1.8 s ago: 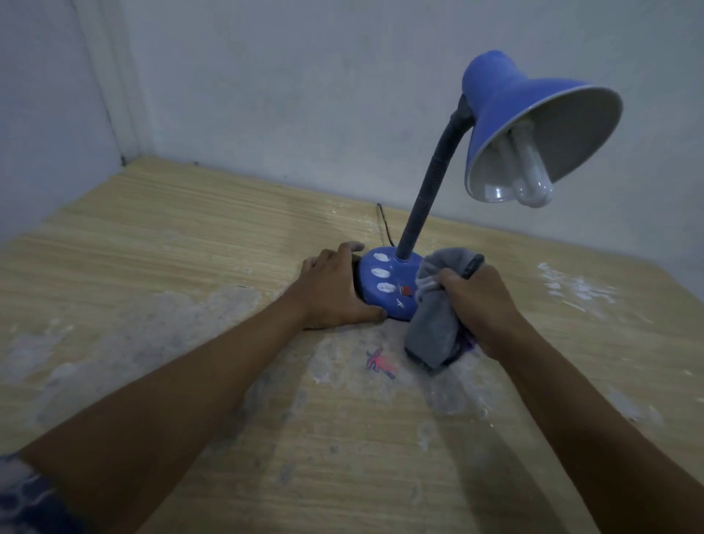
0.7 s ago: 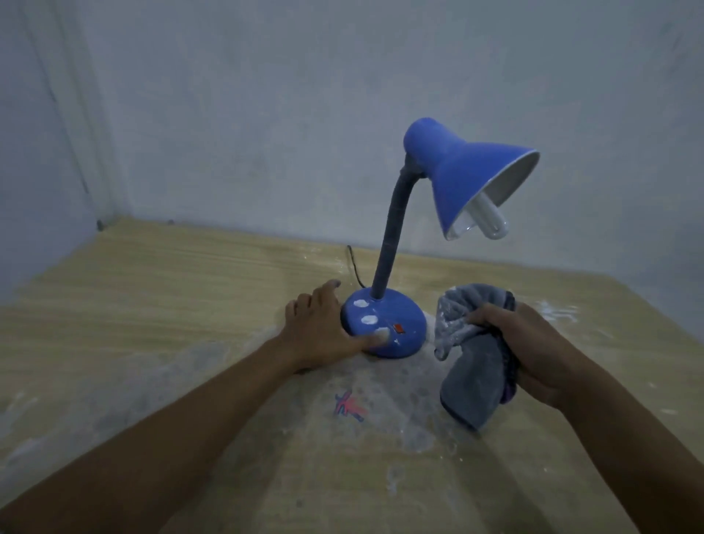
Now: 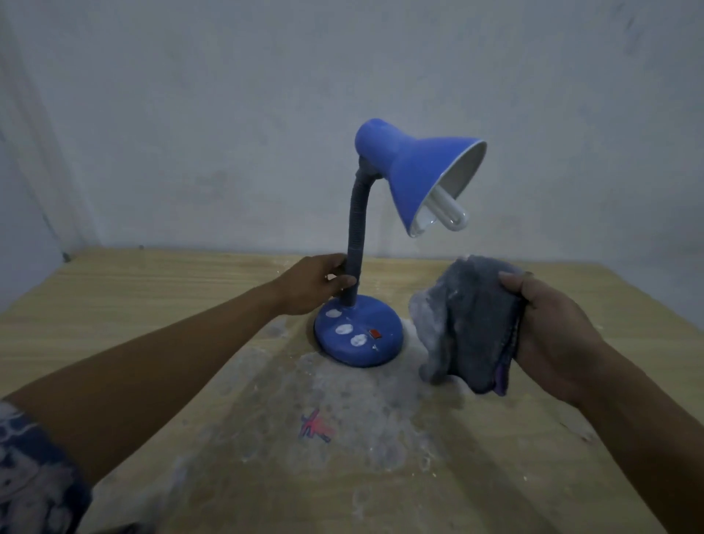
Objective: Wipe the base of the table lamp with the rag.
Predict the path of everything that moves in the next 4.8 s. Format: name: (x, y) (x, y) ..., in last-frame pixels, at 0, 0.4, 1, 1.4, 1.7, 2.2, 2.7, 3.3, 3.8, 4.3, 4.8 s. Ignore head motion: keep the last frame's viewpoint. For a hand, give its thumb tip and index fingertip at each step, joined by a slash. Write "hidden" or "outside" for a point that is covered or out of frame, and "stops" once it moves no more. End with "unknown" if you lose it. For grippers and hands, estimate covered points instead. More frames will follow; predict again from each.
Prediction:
gray and purple rag: (471, 324) (524, 308) (422, 311) (398, 319) (391, 323) (393, 317) (381, 322) (374, 311) (362, 313) stops
left hand: (349, 279)/(352, 276) (356, 273)/(353, 269) (357, 311)/(344, 271) (350, 345)/(346, 293) (349, 346)/(343, 290) (348, 345)/(345, 293) (349, 345)/(348, 293) (346, 347)/(336, 286) (345, 344)/(332, 280) (348, 340)/(331, 279) (345, 345)/(332, 279)
right hand: (500, 274)/(468, 276) (561, 260)/(516, 259) (408, 303)/(390, 303) (361, 333)/(368, 337) (360, 345)/(366, 325) (374, 310)/(366, 311) (355, 353)/(362, 324) (357, 311)/(348, 317) (341, 325)/(335, 324) (330, 324)/(335, 304) (345, 325)/(339, 329)

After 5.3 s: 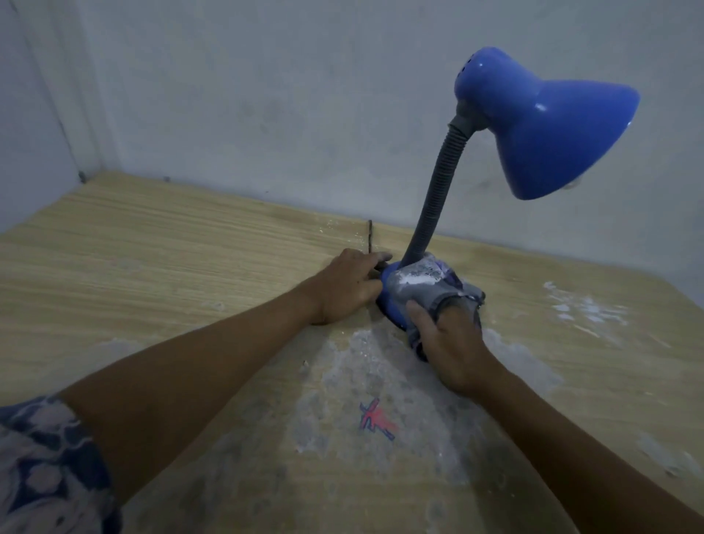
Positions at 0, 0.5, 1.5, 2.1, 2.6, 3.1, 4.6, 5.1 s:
gray and purple rag: (433, 290) (480, 320) (470, 324) (494, 322) (453, 264) (449, 296) (571, 301) (522, 273)
left hand: (382, 284)/(389, 257) (383, 269)/(397, 266) (407, 295)/(397, 265) (405, 293)/(396, 267) (413, 310)/(399, 263) (393, 258)/(396, 282) (450, 207)/(440, 216) (437, 193)/(445, 226)
right hand: (411, 300)/(402, 313) (459, 332)/(454, 318) (480, 344)/(469, 344) (461, 320)/(452, 308) (428, 272)/(426, 295) (435, 312)/(421, 320) (626, 272)/(604, 272) (554, 245)/(527, 248)

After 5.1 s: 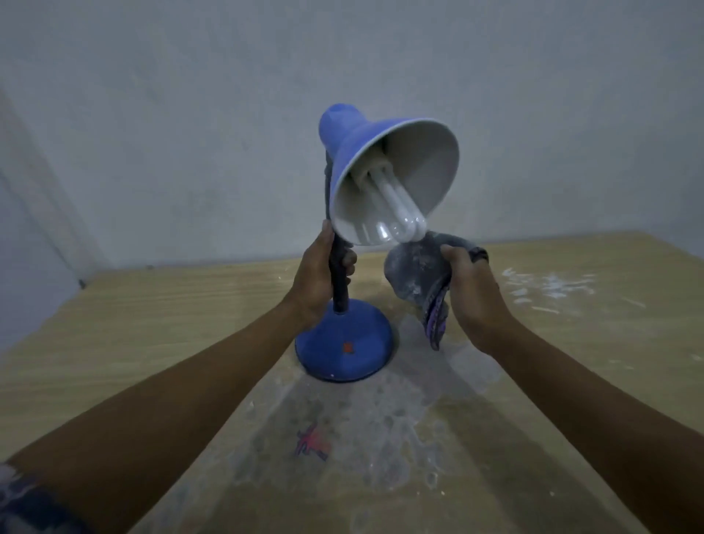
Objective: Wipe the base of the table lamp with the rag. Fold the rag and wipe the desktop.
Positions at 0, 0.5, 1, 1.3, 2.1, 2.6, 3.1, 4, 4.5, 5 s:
blue gooseneck table lamp: (337, 229) (323, 244) (321, 243) (323, 246) (325, 244) (320, 244) (317, 238) (305, 246) stops
gray and purple rag: (425, 275) (370, 298) (386, 325) (382, 337) (328, 364) (411, 340) (419, 365) (381, 497) outside (314, 509)
left hand: (333, 226)/(347, 251) (319, 241)/(336, 249) (321, 238)/(339, 257) (305, 300)/(304, 285) (291, 327)/(300, 307) (270, 317)/(295, 314) (277, 330)/(304, 330) (252, 441)/(344, 481) (237, 433)/(328, 464) (283, 473)/(319, 433)
right hand: (444, 244)/(424, 252) (345, 299)/(348, 320) (363, 356)/(355, 341) (350, 371)/(344, 342) (328, 405)/(324, 388) (442, 299)/(419, 304) (459, 320)/(416, 311) (442, 458)/(403, 415) outside (321, 526)/(313, 470)

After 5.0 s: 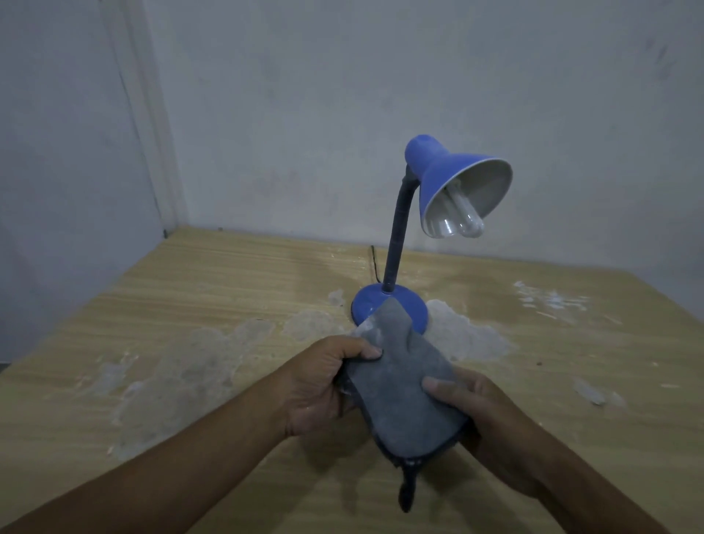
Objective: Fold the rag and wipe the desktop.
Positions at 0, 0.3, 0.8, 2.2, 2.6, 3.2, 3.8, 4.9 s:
gray and purple rag: (403, 385) (438, 348) (378, 313) (463, 375) (449, 400) (456, 381) (504, 360) (547, 300)
left hand: (384, 362)/(398, 350) (381, 346)/(381, 350) (369, 333)/(362, 287) (419, 362)/(413, 366) (429, 373)/(422, 387) (445, 330)/(454, 350) (475, 329)/(483, 340) (412, 324)/(379, 267)
right hand: (423, 379)/(400, 366) (454, 311)/(423, 312) (372, 293)/(374, 286) (482, 318)/(470, 319) (470, 370)/(460, 376) (464, 336)/(471, 340) (510, 348)/(502, 334) (554, 290)/(571, 294)

